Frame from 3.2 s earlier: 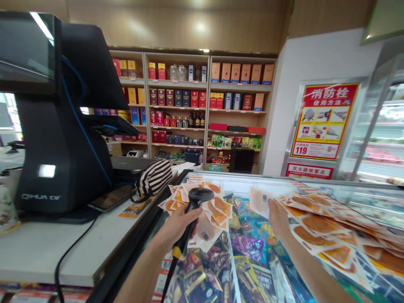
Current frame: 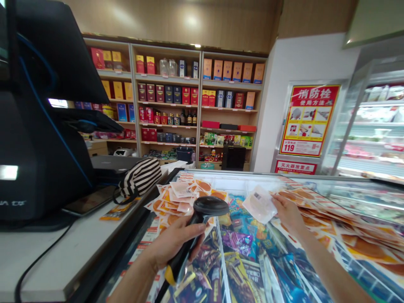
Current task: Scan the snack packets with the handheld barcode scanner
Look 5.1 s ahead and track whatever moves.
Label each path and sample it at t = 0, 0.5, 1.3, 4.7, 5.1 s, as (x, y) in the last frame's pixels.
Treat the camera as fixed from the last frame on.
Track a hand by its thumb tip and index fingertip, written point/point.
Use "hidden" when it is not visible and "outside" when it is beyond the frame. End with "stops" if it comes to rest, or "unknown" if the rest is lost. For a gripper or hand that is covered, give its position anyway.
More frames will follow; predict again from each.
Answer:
black and yellow barcode scanner: (196, 227) (194, 225) (164, 210) (192, 227) (197, 231)
orange and white snack packet: (260, 205) (256, 207) (205, 203) hidden hidden
left hand: (206, 225)/(204, 235) (202, 222)/(199, 235) (177, 202)/(171, 212) (200, 225)/(199, 234) (206, 233)/(206, 238)
right hand: (271, 200)/(266, 196) (267, 197)/(261, 195) (209, 208)/(203, 204) unknown

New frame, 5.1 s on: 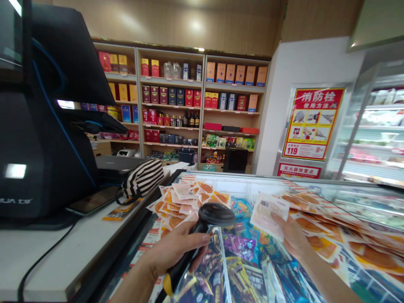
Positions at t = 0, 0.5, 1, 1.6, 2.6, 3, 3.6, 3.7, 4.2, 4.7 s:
black and yellow barcode scanner: (200, 234) (202, 233) (187, 221) (164, 209) (195, 225) (196, 225) (200, 230) (198, 231) (199, 233) (195, 225)
orange and white snack packet: (270, 215) (267, 214) (262, 209) (207, 208) hidden hidden hidden hidden hidden hidden
orange and white snack packet: hidden hidden hidden (310, 222) (312, 227) (304, 224) (270, 205) (258, 204) (247, 203) (242, 210)
left hand: (209, 237)/(209, 242) (212, 234)/(213, 240) (198, 215)/(193, 228) (177, 200)/(171, 213) (205, 218)/(203, 226) (207, 219)/(204, 233) (210, 225)/(207, 234) (208, 224)/(206, 233) (209, 226)/(206, 236) (205, 216)/(203, 233)
right hand: (272, 214)/(270, 204) (270, 212)/(268, 204) (264, 209)/(264, 201) (209, 204)/(207, 199) (314, 233)/(304, 223) (316, 228)/(304, 220) (278, 209)/(273, 207) (265, 207)/(261, 204) (255, 206)/(251, 204) (250, 211)/(248, 209)

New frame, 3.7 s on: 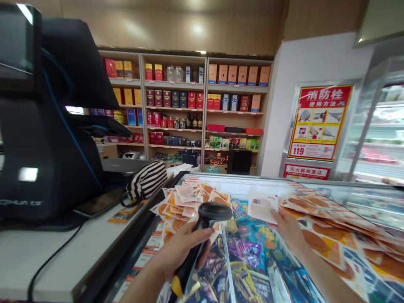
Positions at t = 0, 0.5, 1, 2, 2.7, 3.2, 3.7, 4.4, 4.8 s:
black and yellow barcode scanner: (201, 235) (201, 237) (197, 229) (243, 219) (267, 219) (265, 238) (272, 225) (281, 224) (286, 221)
orange and white snack packet: (263, 207) (251, 206) (246, 213) (258, 216) (226, 205) (210, 200) (198, 199) (184, 197) (184, 197)
left hand: (211, 228)/(209, 238) (212, 231)/(209, 240) (208, 220)/(205, 237) (250, 212)/(251, 212) unknown
right hand: (271, 210)/(266, 207) (259, 209)/(256, 207) (255, 214)/(252, 212) (261, 215)/(254, 211) (269, 210)/(260, 210) (256, 220)/(252, 236) (267, 211)/(264, 224) (272, 209)/(274, 223) (279, 207)/(279, 215)

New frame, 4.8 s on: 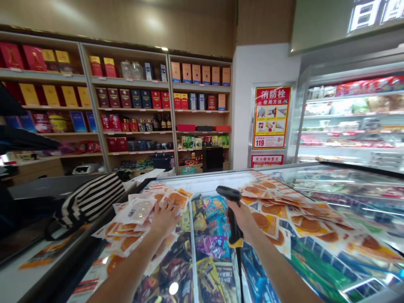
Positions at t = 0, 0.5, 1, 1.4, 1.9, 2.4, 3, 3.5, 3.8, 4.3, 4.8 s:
black and yellow barcode scanner: (233, 213) (208, 216) (144, 225) (141, 228) (150, 224) (157, 236) (155, 232) (103, 222) (97, 221) (110, 222) (140, 230)
orange and white snack packet: (262, 221) (262, 221) (255, 221) (236, 199) (229, 201) (222, 203) (221, 203) (197, 199) (159, 205) (160, 216) (160, 216)
left hand: (179, 214)/(181, 206) (205, 214)/(212, 215) (146, 220)/(151, 225) (143, 223)/(150, 227) (150, 215)/(157, 225) (157, 226)/(163, 243) (157, 226)/(158, 242) (112, 214)/(111, 230) (107, 216)/(106, 231) (120, 214)/(117, 230) (147, 220)/(146, 240)
right hand: (227, 201)/(229, 208) (206, 212)/(203, 210) (252, 226)/(250, 216) (238, 203)/(236, 197) (231, 203)/(233, 196) (227, 204)/(231, 194) (229, 203)/(231, 195) (209, 203)/(207, 195) (184, 209)/(181, 201) (214, 216)/(212, 204) (265, 241)/(263, 227)

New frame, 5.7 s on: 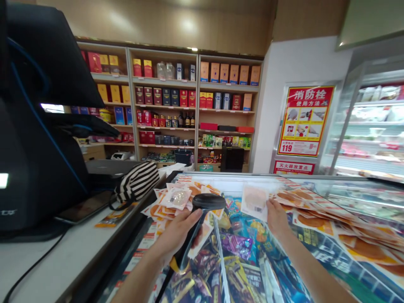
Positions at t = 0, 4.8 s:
black and yellow barcode scanner: (198, 221) (207, 227)
left hand: (202, 210)/(201, 229) (213, 224)/(216, 234)

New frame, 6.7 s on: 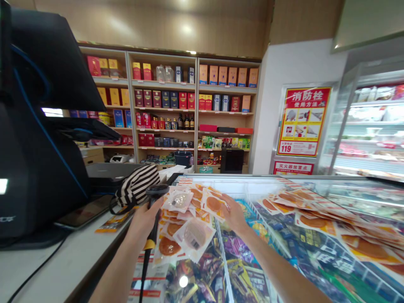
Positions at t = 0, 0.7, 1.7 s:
black and yellow barcode scanner: (155, 209) (192, 217) (218, 242)
orange and white snack packet: hidden (289, 203) (265, 202)
left hand: (166, 199)/(163, 209) (202, 210)/(199, 222) (225, 239)/(223, 253)
right hand: (224, 204)/(219, 198) (290, 203)/(288, 204) (281, 197)/(281, 198)

